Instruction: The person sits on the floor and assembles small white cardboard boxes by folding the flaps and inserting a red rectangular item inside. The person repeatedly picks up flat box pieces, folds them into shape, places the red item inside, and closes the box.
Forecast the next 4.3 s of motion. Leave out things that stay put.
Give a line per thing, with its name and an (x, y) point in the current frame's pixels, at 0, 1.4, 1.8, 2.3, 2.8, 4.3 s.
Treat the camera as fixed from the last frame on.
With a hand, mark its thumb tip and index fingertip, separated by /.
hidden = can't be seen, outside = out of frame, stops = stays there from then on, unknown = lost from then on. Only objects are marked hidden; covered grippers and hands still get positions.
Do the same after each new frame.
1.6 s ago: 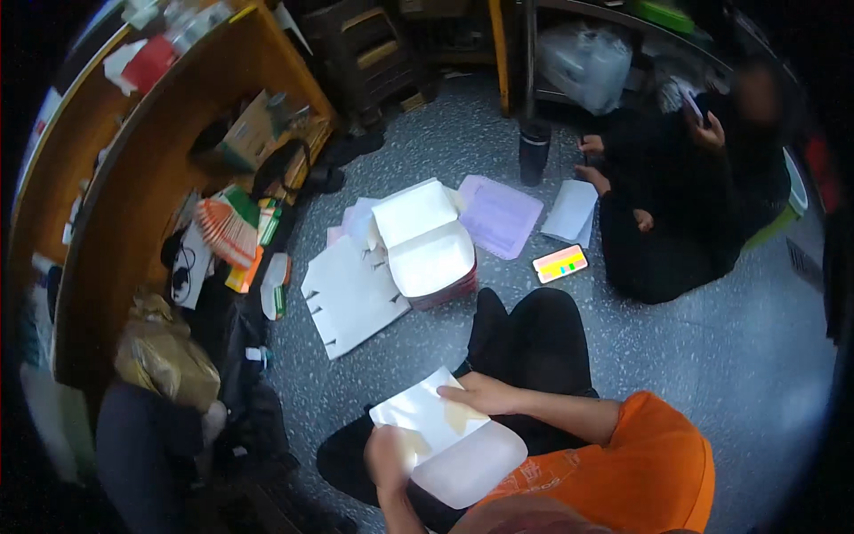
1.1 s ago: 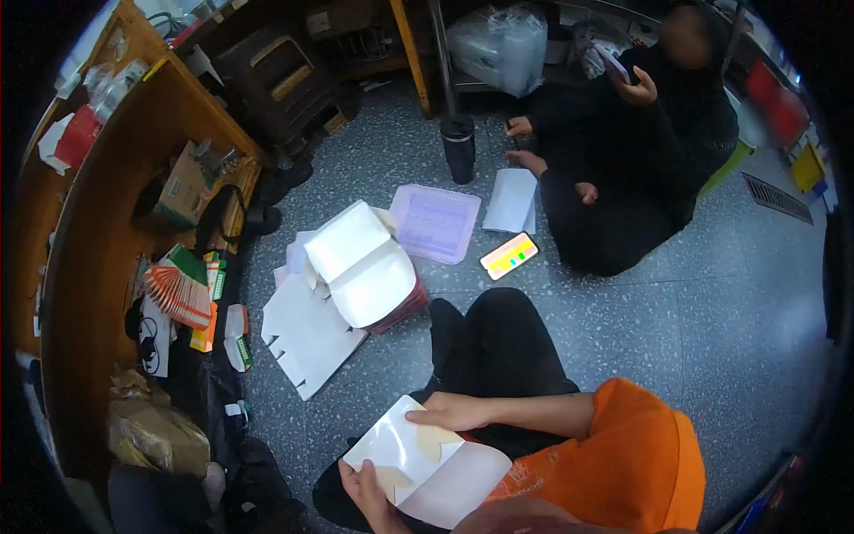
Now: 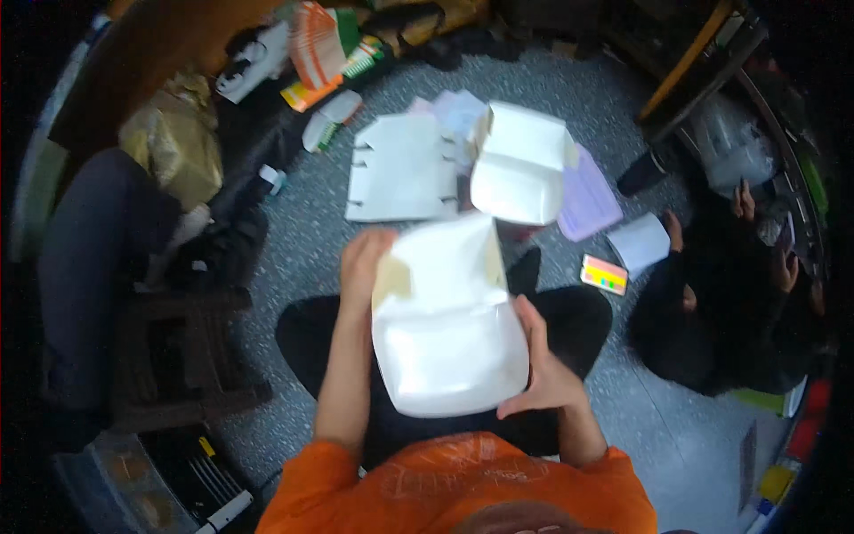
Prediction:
red and white cardboard food box: (447, 318) (503, 178) (500, 171) (498, 170) (513, 173) (519, 165)
red and white cardboard food box: (402, 167) (402, 167) (402, 167) (402, 167) (402, 167) (347, 121)
left hand: (384, 238)/(395, 242) (531, 236)/(520, 228) (524, 230)/(516, 223) (532, 218)/(539, 178) (502, 173)/(501, 149) (324, 149)/(321, 152)
right hand: (493, 409)/(518, 296) (538, 239)/(543, 221) (535, 234)/(534, 227) (539, 235)/(535, 225) (543, 229)/(545, 218) (487, 227)/(497, 206)

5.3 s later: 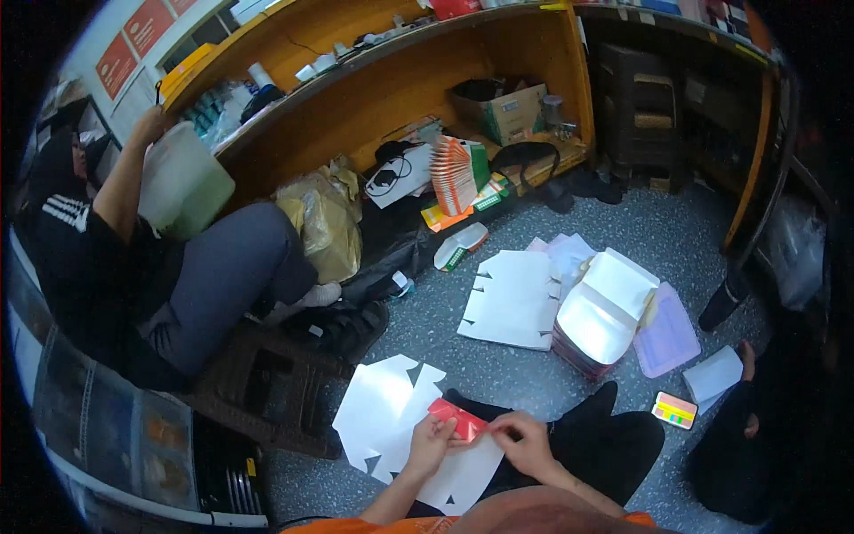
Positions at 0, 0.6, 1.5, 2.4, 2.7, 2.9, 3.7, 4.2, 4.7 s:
red and white cardboard food box: (414, 430) (460, 420) (472, 396) (511, 444) (496, 440) (490, 393) (513, 425) stops
left hand: (455, 420)/(459, 418) (461, 475)/(485, 458) (498, 414)/(499, 394) (484, 490)/(504, 451) (490, 479)/(479, 430) (455, 443)/(438, 393) (499, 455)/(486, 460) (499, 441)/(485, 449) (511, 444)/(503, 449)
right hand: (493, 430)/(494, 422) (548, 383)/(540, 385) (505, 427)/(507, 423) (513, 430)/(514, 425) (505, 439)/(504, 431) (542, 415)/(544, 408) (516, 452)/(517, 432) (514, 446)/(513, 427) (524, 450)/(523, 439)

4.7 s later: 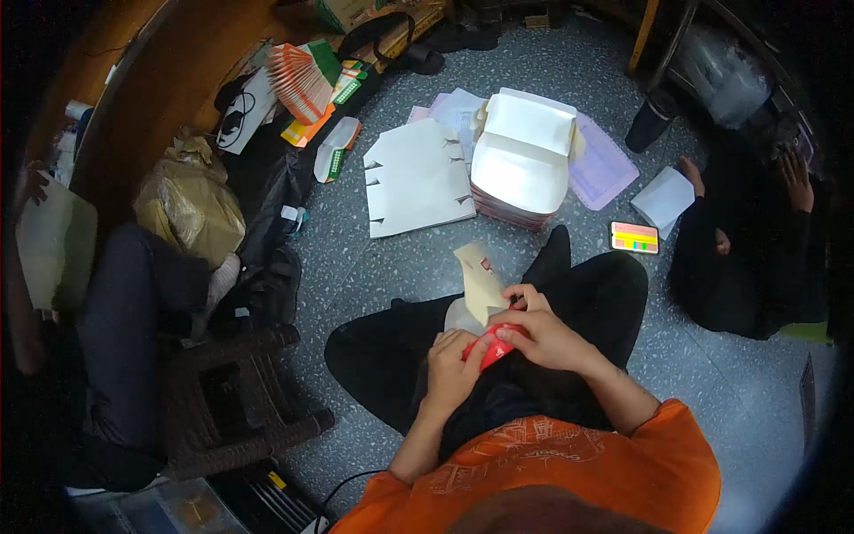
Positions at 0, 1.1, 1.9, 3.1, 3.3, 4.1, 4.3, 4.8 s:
red and white cardboard food box: (482, 314) (485, 367) (485, 365) (514, 259) (542, 196) (544, 150) stops
left hand: (487, 339)/(480, 346) (465, 367)/(448, 350) (451, 377)/(425, 338) (428, 248)/(440, 243) (445, 185)/(460, 188) (541, 215)/(530, 205) (542, 217)/(532, 212) (536, 212)/(527, 209)
right hand: (503, 338)/(496, 327) (534, 362)/(522, 331) (528, 343)/(517, 335) (542, 329)/(545, 265) (564, 279)/(575, 203) (532, 204)/(547, 161) (556, 216)/(558, 187) (554, 216)/(548, 208)

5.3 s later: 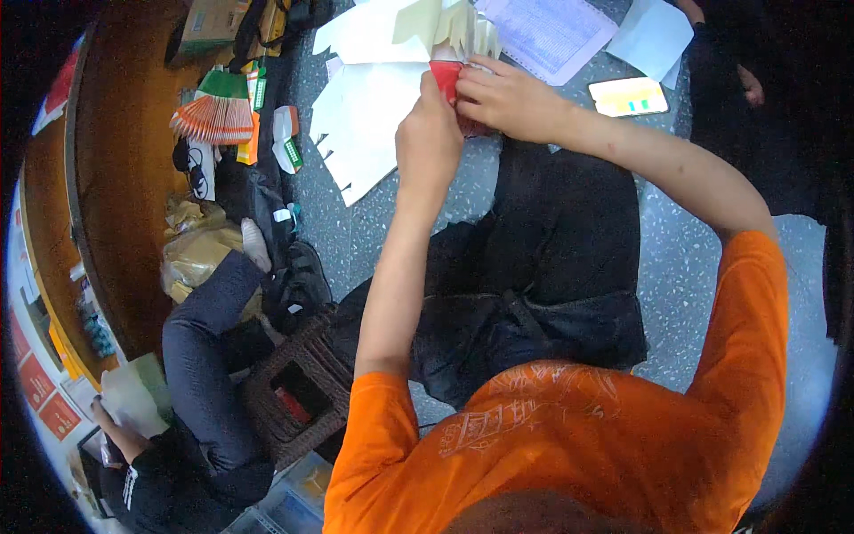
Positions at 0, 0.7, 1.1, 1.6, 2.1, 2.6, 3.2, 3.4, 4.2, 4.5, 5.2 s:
red and white cardboard food box: (387, 73) (392, 68) (401, 56) (386, 61) stops
red and white cardboard food box: (338, 144) (338, 144) (338, 144) (358, 126) (267, 197) (365, 330) (386, 323) (399, 306) (394, 301) (383, 287) (451, 289)
left hand: (448, 97)/(430, 78) (465, 93)/(450, 67) (330, 112)/(340, 107) (397, 166)/(389, 142) (290, 226)/(295, 227) (399, 293)/(403, 286) (449, 294)/(452, 276) (472, 356)/(466, 302) (435, 274)/(417, 267) (437, 283)/(417, 273) (483, 353)/(459, 311)
right hand: (479, 112)/(466, 104) (488, 103)/(471, 94) (495, 117)/(461, 101) (432, 162)/(425, 130) (389, 212)/(375, 178) (442, 307)/(424, 296) (456, 283)/(461, 273) (449, 216)/(452, 211) (454, 279)/(454, 272) (456, 271)/(455, 259) (456, 271)/(455, 262)

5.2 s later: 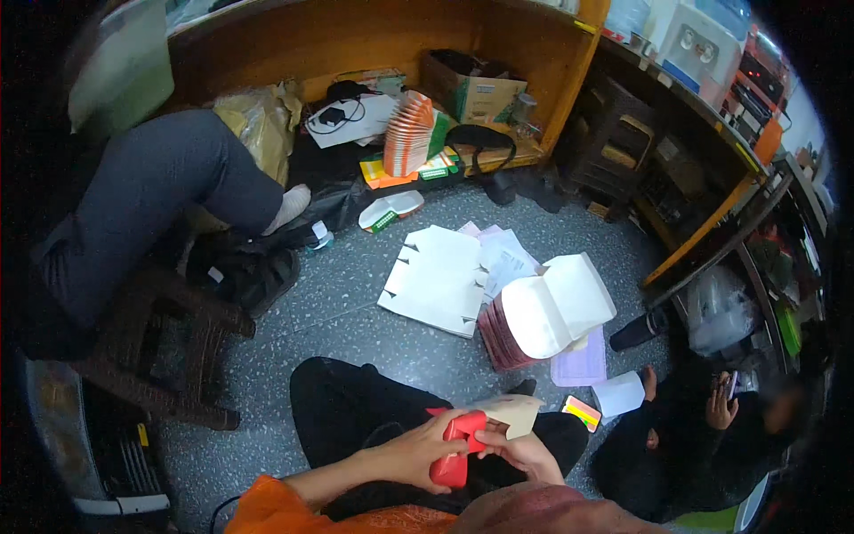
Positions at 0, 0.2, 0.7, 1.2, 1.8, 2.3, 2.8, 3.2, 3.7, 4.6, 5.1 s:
red and white cardboard food box: (476, 434) (469, 433) (452, 389) (459, 392) (448, 428) (448, 434) (450, 450) (444, 461) (433, 435) (468, 393) (467, 388)
left hand: (449, 488)/(464, 451) (445, 486)/(459, 444) (425, 434)/(391, 386) (451, 462)/(440, 456) (442, 445)/(420, 450) (430, 430)/(425, 409) (415, 436)/(420, 440) (420, 457)/(416, 433) (401, 430)/(407, 416) (385, 412)/(387, 395) (389, 401)/(396, 395)
right hand: (480, 427)/(472, 421) (468, 430)/(468, 420) (493, 421)/(502, 401) (495, 428)/(503, 413) (461, 437)/(464, 420) (480, 461)/(471, 439) (489, 474)/(483, 449) (472, 463)/(475, 444) (492, 433)/(472, 419) (498, 424)/(509, 404) (495, 438)/(492, 421)

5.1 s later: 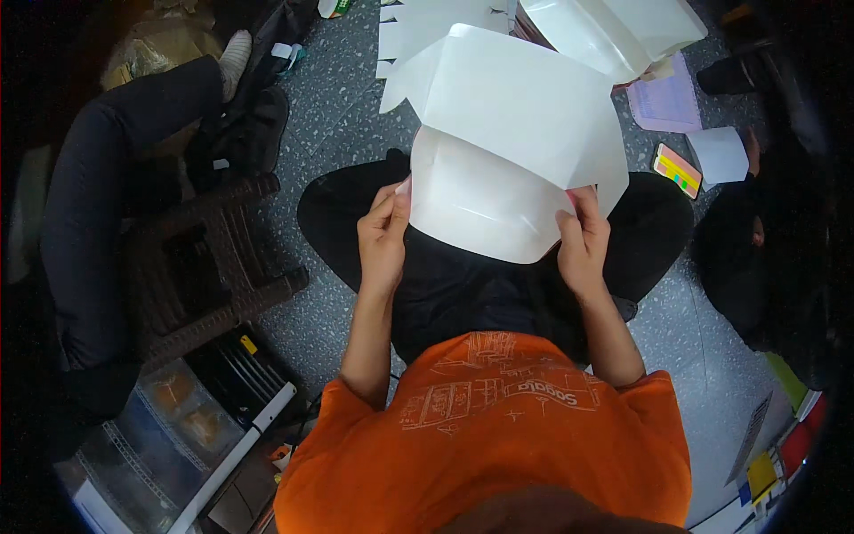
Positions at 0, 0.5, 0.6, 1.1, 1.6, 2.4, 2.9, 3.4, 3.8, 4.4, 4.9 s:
red and white cardboard food box: (507, 147) (498, 155) (491, 149) (497, 162) (496, 219) (453, 215) (446, 217) (398, 168) (343, 126) (291, 194) (313, 196)
left hand: (405, 196)/(417, 183) (413, 191)/(420, 182) (410, 188)/(421, 176) (411, 179)/(424, 163) (443, 216)/(432, 183) (454, 250)/(424, 218) (447, 243)/(419, 217) (369, 208)/(329, 193) (359, 226)/(328, 184) (374, 233)/(295, 201) (406, 233)/(329, 203)
right hand: (563, 215)/(555, 189) (554, 210)/(555, 176) (549, 210)/(550, 170) (534, 232)/(538, 191) (516, 318)/(502, 285) (478, 195)/(460, 186) (468, 206)/(451, 200) (372, 198)/(357, 181) (346, 197)/(339, 185) (337, 181)/(333, 167) (359, 195)/(360, 189)

